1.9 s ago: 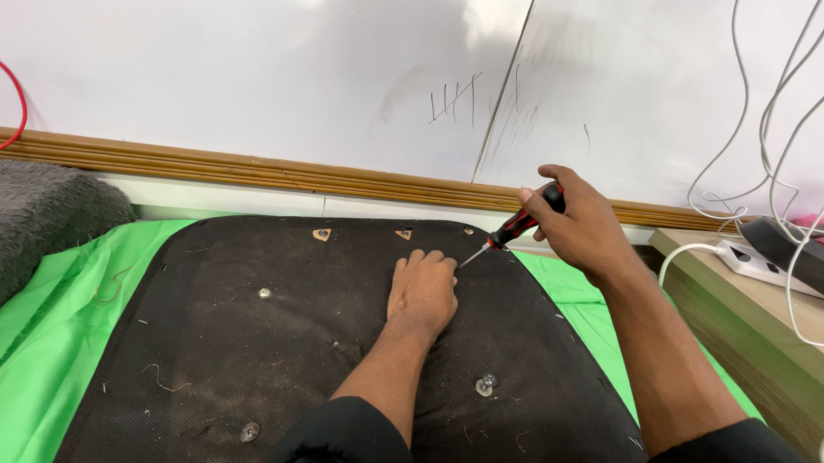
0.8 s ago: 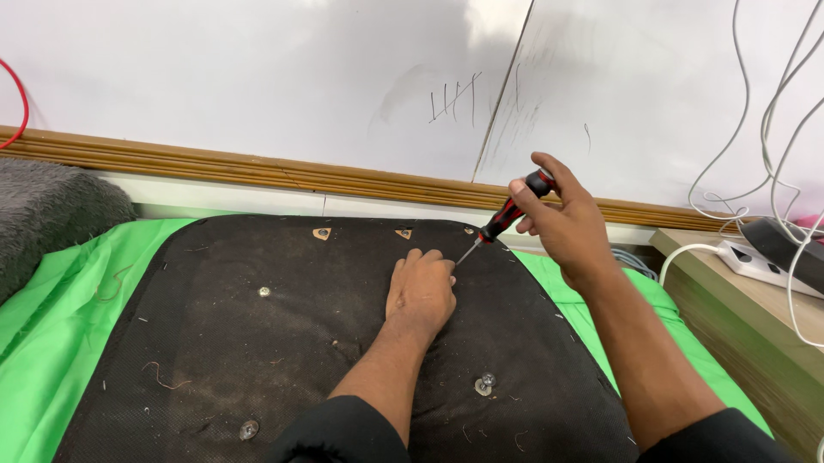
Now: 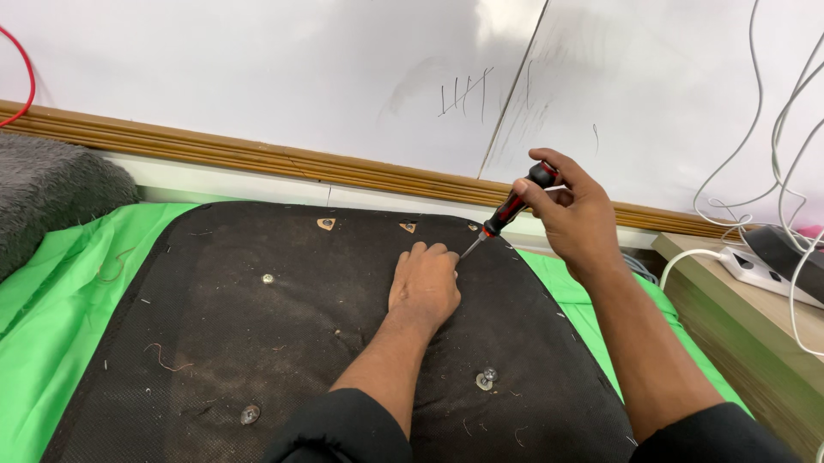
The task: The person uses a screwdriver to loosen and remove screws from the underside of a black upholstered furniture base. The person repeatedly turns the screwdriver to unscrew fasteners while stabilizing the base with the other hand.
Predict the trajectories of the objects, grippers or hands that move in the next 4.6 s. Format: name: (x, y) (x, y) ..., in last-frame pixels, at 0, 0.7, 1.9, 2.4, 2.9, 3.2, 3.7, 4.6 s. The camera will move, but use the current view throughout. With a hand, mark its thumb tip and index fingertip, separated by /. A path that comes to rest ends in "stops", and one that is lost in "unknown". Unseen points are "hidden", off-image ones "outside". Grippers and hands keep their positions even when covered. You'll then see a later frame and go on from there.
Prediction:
right hand: (520, 188)/(531, 159) (511, 175)/(529, 153) (505, 183)/(525, 153) (518, 185)/(540, 162) (497, 185)/(522, 146) (516, 191)/(523, 146) (531, 192)/(534, 149) (515, 196)/(544, 164)

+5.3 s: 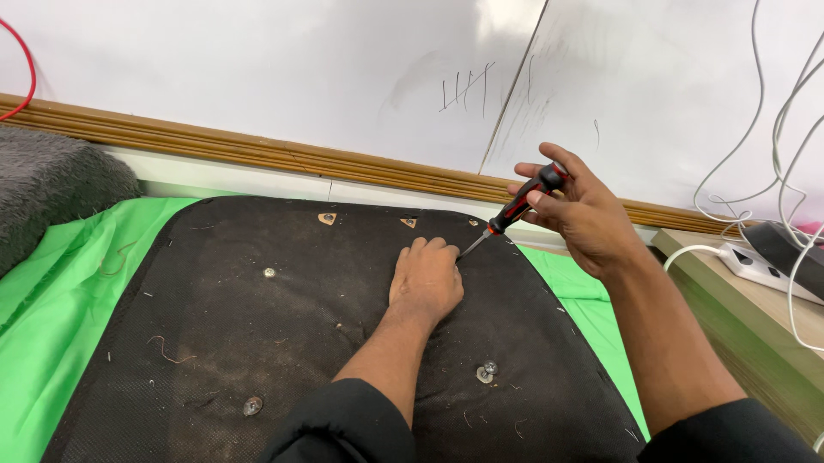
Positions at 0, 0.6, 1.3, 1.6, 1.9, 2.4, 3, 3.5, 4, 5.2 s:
right hand: (526, 192)/(540, 144) (529, 202)/(534, 153) (521, 198)/(521, 151) (510, 181)/(538, 162) (527, 188)/(539, 155) (519, 200)/(541, 147) (521, 199)/(545, 150) (524, 195)/(540, 156) (521, 198)/(546, 148) (517, 193)/(547, 159)

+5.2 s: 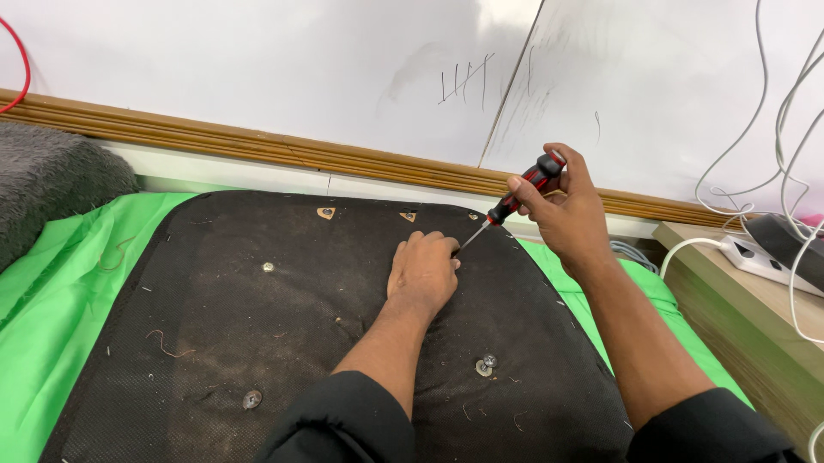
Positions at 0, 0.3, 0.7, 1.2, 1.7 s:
red and black screwdriver: (510, 201) (509, 202) (519, 205) (518, 250) (525, 251)
left hand: (458, 261)/(454, 253) (456, 262)/(454, 253) (459, 264)/(455, 258) (315, 231)/(290, 219) (213, 236)/(154, 262)
right hand: (515, 185)/(545, 150) (514, 191)/(533, 153) (502, 203)/(496, 207) (505, 262)/(526, 261) (509, 262)/(513, 262)

